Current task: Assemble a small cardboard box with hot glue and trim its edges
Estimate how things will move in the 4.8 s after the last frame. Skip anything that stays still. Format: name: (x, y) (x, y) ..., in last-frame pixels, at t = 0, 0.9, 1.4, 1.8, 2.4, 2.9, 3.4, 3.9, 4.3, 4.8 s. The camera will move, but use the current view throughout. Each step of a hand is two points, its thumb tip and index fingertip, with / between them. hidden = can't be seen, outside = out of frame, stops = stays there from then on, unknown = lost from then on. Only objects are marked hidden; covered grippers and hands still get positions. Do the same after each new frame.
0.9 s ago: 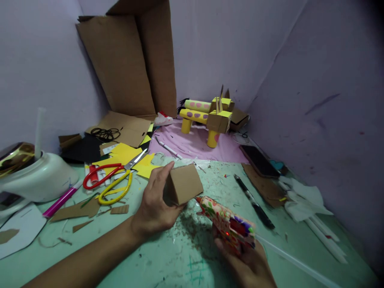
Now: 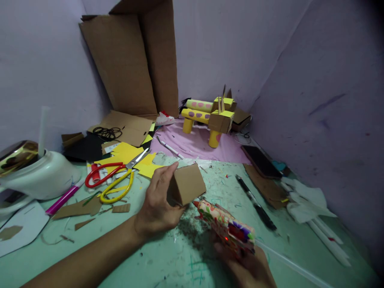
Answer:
colorful patterned hot glue gun: (228, 226) (224, 232) (229, 225) (240, 215) (206, 166) stops
left hand: (185, 196)/(178, 163) (182, 197)/(183, 165) (187, 197)/(179, 163) (186, 195)/(172, 158) (188, 204)/(173, 165) (189, 205)/(177, 166) (191, 205)/(185, 175) (186, 209)/(179, 166) (185, 209)/(184, 171) (185, 209)/(186, 175)
right hand: (214, 238)/(213, 209) (210, 243)/(208, 210) (215, 238)/(211, 209) (223, 226)/(216, 218) (207, 164)/(214, 174) (187, 206)/(192, 170) (190, 203)/(192, 174) (187, 209)/(194, 170) (191, 207)/(193, 169) (192, 204)/(193, 169)

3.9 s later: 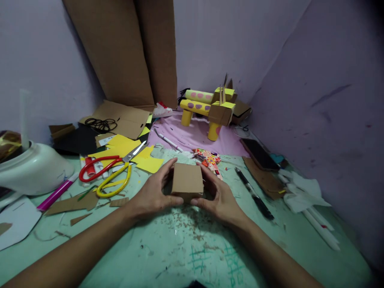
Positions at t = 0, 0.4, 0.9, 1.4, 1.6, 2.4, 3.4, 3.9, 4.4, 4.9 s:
small cardboard box: (187, 182) (189, 182) (188, 183) (190, 188) (191, 186) (191, 186) (184, 182) (183, 189) (186, 184) (189, 181)
left hand: (187, 201)/(178, 159) (186, 202)/(183, 164) (187, 202)/(186, 168) (187, 183)/(181, 164) (189, 185)/(180, 162) (187, 194)/(179, 167) (184, 182)/(180, 164) (185, 200)/(181, 162) (187, 204)/(179, 158) (186, 199)/(183, 161)
right hand: (188, 202)/(193, 163) (193, 200)/(194, 162) (193, 197)/(193, 162) (196, 189)/(198, 164) (194, 193)/(196, 174) (188, 197)/(187, 185) (188, 203)/(192, 164) (191, 205)/(192, 171) (187, 204)/(194, 162) (190, 201)/(192, 166)

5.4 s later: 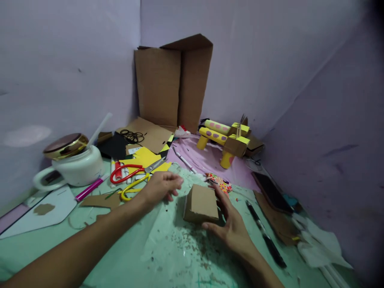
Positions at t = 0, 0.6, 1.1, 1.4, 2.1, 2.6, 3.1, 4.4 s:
small cardboard box: (201, 205) (197, 198) (202, 209) (200, 205) (201, 203) (204, 208) (208, 214) (176, 170)
black pen: (265, 234) (265, 234) (265, 234) (265, 234) (265, 234) (265, 234) (265, 234) (255, 229)
left hand: (187, 179)/(183, 183) (191, 216)/(193, 173) (190, 220)/(197, 173) (197, 219)/(194, 177) (202, 205)/(192, 176) (202, 214)/(197, 183) (205, 215)/(198, 184) (166, 159)/(166, 152)
right hand: (201, 221)/(212, 184) (225, 252)/(228, 185) (204, 229)/(211, 197) (197, 221)/(209, 191) (209, 205)/(212, 185) (207, 215)/(212, 193) (217, 218)/(216, 204) (248, 219)/(248, 216)

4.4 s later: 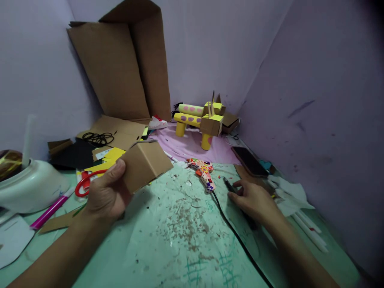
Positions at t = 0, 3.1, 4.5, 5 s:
small cardboard box: (146, 166) (165, 176) stops
colorful patterned hot glue gun: (202, 170) (204, 211) (203, 210) (205, 205)
black pen: (238, 200) (230, 186) stops
left hand: (128, 157)/(131, 149) (160, 191)/(154, 163) (157, 192)/(154, 164) (160, 190)/(152, 163)
right hand: (231, 193)/(231, 190) (199, 219)/(192, 207) (198, 222)/(192, 212) (199, 218)/(194, 218)

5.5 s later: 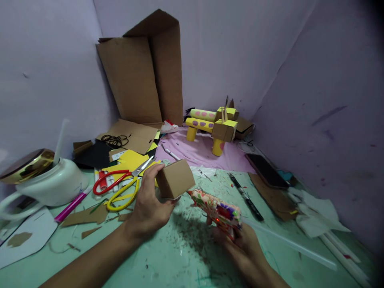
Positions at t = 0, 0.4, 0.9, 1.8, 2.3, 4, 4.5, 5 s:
small cardboard box: (175, 179) (175, 179) (178, 182) (177, 183) (180, 188) (181, 187) (185, 191) (185, 192)
colorful patterned hot glue gun: (220, 211) (223, 208) (223, 209) (229, 204) (226, 206) (259, 163) (233, 165) (217, 166)
left hand: (174, 192)/(164, 166) (179, 192)/(163, 164) (180, 195)/(165, 167) (180, 191)/(165, 167) (180, 193)/(168, 169) (183, 194)/(170, 169) (185, 200)/(173, 172) (186, 200)/(173, 172)

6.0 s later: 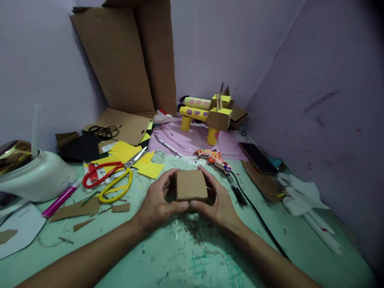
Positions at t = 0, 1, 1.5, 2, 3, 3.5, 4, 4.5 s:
left hand: (191, 203)/(180, 171) (190, 208)/(181, 173) (188, 205)/(178, 170) (188, 206)/(180, 172) (185, 186)/(179, 171) (184, 181)/(179, 170) (183, 185)/(178, 168) (187, 204)/(180, 167)
right hand: (188, 202)/(195, 166) (185, 204)/(193, 170) (187, 204)/(194, 171) (186, 208)/(192, 173) (188, 232)/(195, 181) (188, 224)/(193, 178) (206, 222)/(197, 173) (208, 182)/(195, 174)

